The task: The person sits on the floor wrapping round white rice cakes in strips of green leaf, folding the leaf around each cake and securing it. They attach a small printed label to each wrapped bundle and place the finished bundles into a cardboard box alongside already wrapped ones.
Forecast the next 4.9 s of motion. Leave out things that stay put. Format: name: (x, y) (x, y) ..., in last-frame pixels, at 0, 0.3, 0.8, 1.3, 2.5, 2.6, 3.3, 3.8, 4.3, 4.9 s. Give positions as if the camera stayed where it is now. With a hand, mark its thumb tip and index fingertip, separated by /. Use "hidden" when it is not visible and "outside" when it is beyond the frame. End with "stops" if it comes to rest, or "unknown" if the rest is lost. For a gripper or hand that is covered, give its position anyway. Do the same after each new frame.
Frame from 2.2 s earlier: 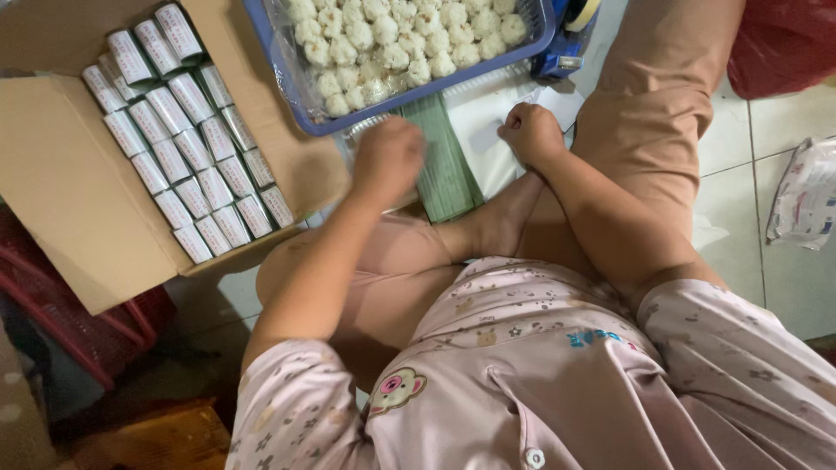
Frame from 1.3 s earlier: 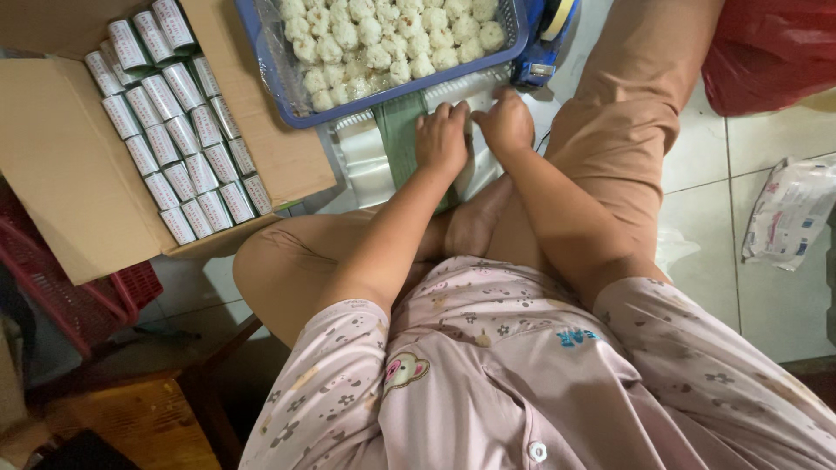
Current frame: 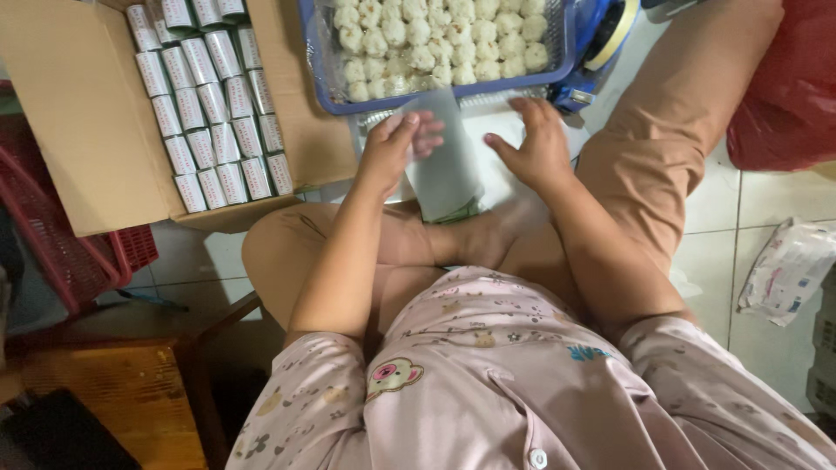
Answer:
white rice cake: (421, 59) (421, 59) (421, 59) hidden hidden hidden hidden hidden (387, 69) (446, 124)
translucent white plastic sheet: (441, 154) (456, 167) (499, 26) (509, 35) (514, 36) (513, 33) (510, 32) (505, 46) (423, 74) (478, 153)
left hand: (413, 115)/(429, 115) (420, 109)/(429, 121) (430, 115)/(426, 112) (432, 109)/(430, 102) (411, 104)/(412, 94) (411, 104)/(412, 94) (407, 110)/(409, 99) (404, 111)/(406, 100) (380, 103)/(362, 80) (422, 110)/(451, 92)
right hand: (489, 137)/(516, 99) (472, 126)/(448, 130) (480, 34)/(477, 22) (451, 60)/(461, 38) (454, 69)/(453, 63) (453, 74)/(452, 66) (447, 77)/(445, 67) (436, 62)/(439, 55) (411, 72)/(393, 55) (461, 139)/(476, 54)

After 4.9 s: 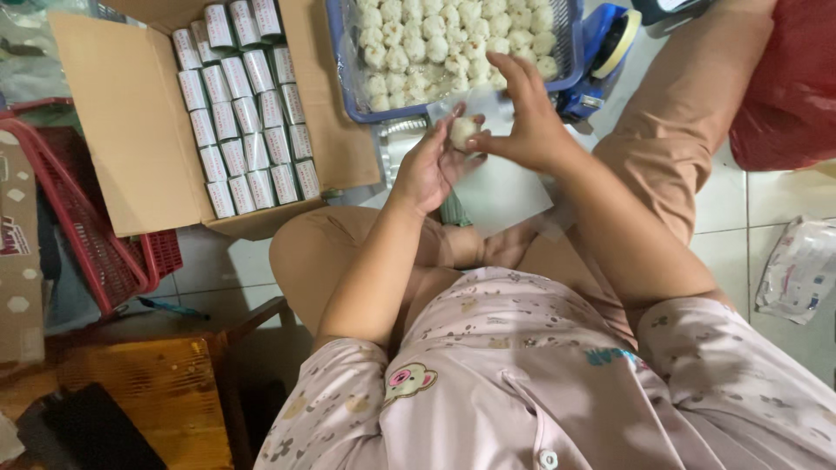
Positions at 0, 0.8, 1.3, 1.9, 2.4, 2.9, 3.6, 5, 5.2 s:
white rice cake: (462, 132) (479, 153) (483, 174) (499, 177) (501, 181) (495, 171) (481, 187) (472, 156) (471, 161)
translucent white plastic sheet: (490, 163) (484, 178) (484, 170) (496, 167) (510, 170) (489, 164) (481, 184) (472, 162) (472, 169)
green leaf strip: (452, 206) (452, 206) (452, 206) (452, 206) (452, 206) (452, 206) (452, 206) (467, 158) (467, 163)
left hand: (438, 123)/(463, 107) (465, 147)/(474, 126) (482, 175)/(493, 145) (499, 180)/(499, 160) (505, 180)/(502, 164) (496, 164)/(497, 154) (462, 172)/(481, 164) (472, 165)/(473, 153) (471, 166)/(472, 154)
right hand: (475, 148)/(488, 70) (536, 160)/(529, 125) (513, 169)/(517, 155) (515, 148)/(520, 127) (479, 142)/(474, 122) (502, 151)/(501, 140) (507, 201)/(499, 174) (482, 163)/(484, 150) (482, 167)/(483, 155)

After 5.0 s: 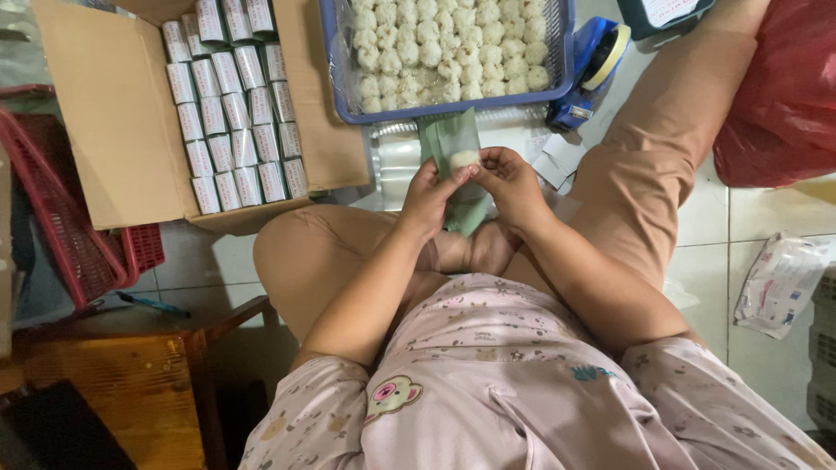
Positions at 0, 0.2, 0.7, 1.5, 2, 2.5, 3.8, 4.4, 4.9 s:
white rice cake: (464, 162) (462, 166) (466, 180) hidden hidden hidden hidden hidden hidden
translucent white plastic sheet: (464, 167) (463, 174) (468, 187) hidden hidden hidden hidden hidden hidden
green leaf strip: (457, 163) (457, 168) (468, 197) (501, 172) (494, 186) (483, 185) (525, 142) (508, 163) (423, 181)
left hand: (463, 171)/(465, 158) (462, 171)/(464, 160) (465, 172)/(473, 164) (484, 185)/(493, 175) (489, 192)/(494, 188) (485, 182)/(491, 173) (413, 158)/(381, 146) (383, 162)/(368, 130) (396, 171)/(395, 135)
right hand: (474, 168)/(475, 156) (473, 173)/(475, 161) (500, 194)/(461, 181) (494, 193)/(502, 168) (509, 193)/(518, 187) (497, 178)/(487, 162) (532, 144)/(522, 136) (511, 162)/(505, 157) (431, 177)/(420, 175)

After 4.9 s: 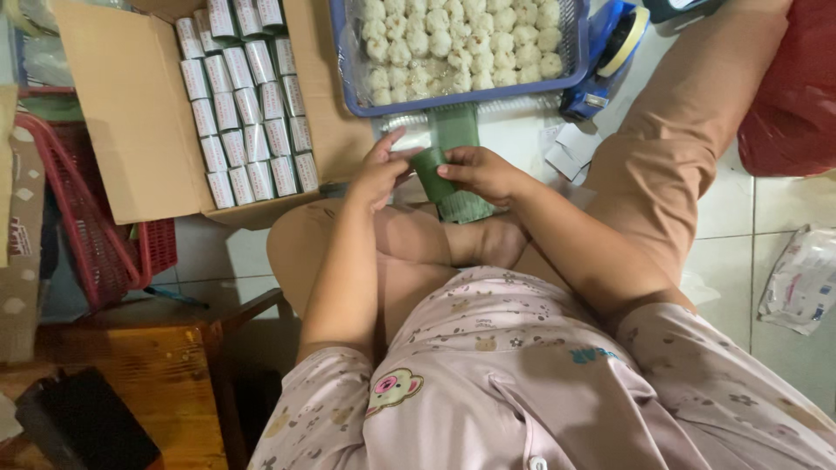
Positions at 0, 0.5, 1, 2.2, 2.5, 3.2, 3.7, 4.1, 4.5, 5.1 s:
green leaf strip: (434, 174) (482, 202) (483, 162) (477, 178) (461, 171) (456, 162) (456, 164) (460, 162) (461, 162) (473, 163)
clear plastic wrapper: (413, 163) (426, 177) (436, 152) (474, 180) (467, 175) (464, 169) (463, 170) (465, 168) stops
small printed label: hidden hidden hidden hidden hidden (557, 144) (557, 144) (554, 141) (556, 136) (477, 162)
left hand: (408, 163)/(407, 127) (390, 130)/(394, 126) (440, 157)/(441, 145) (475, 181)/(469, 152) (456, 173)/(442, 146) (446, 165)/(432, 139) (450, 166)/(436, 140) (452, 166)/(437, 139) (454, 166)/(439, 139) (468, 168)/(447, 130)
right hand: (442, 169)/(431, 167) (498, 191)/(477, 190) (496, 158)/(487, 153) (488, 177)/(481, 169) (533, 156)/(534, 149) (562, 149)/(570, 139) (560, 148)/(570, 140) (548, 140)/(558, 139) (548, 135)/(553, 125) (488, 164)/(494, 161)

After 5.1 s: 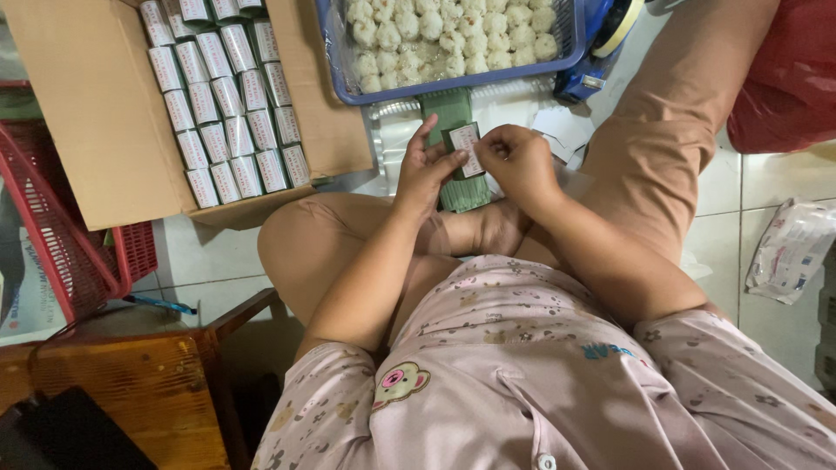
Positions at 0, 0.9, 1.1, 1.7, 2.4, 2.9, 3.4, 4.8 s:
green leaf strip: (464, 150) (458, 151) (469, 167) (469, 162) (463, 169) (456, 163) (464, 159) (471, 155)
small printed label: (468, 149) (460, 154) (471, 170) (472, 164) hidden hidden hidden hidden
left hand: (459, 155)/(436, 117) (461, 157)/(448, 124) (470, 166)/(467, 144) (465, 160)/(462, 148) (456, 157)/(464, 155) (471, 173)/(460, 155) (461, 167)/(452, 151) (470, 163)/(463, 143)
right hand: (480, 150)/(485, 148) (484, 148)/(474, 135) (498, 144)/(473, 134) (481, 168)/(482, 143) (487, 185)/(474, 159) (487, 178)/(478, 153) (587, 70)/(589, 70) (488, 152)/(501, 102)

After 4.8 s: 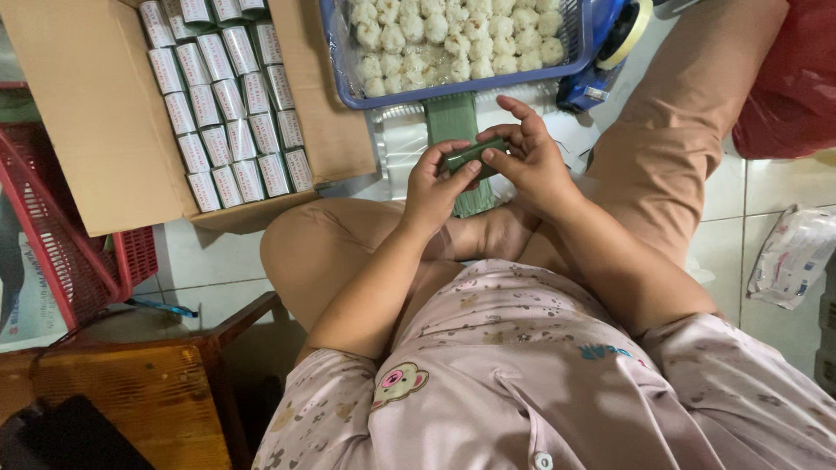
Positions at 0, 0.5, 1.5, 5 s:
green leaf strip: (474, 158) (474, 143) (477, 175) hidden
clear plastic wrapper: (474, 158) (474, 143) (477, 175) hidden
left hand: (473, 166)/(467, 146) (469, 163)/(464, 150) (483, 194)/(473, 160) (153, 127)/(155, 100)
right hand: (491, 155)/(505, 105) (492, 153)/(501, 111) (495, 183)/(484, 157) unknown

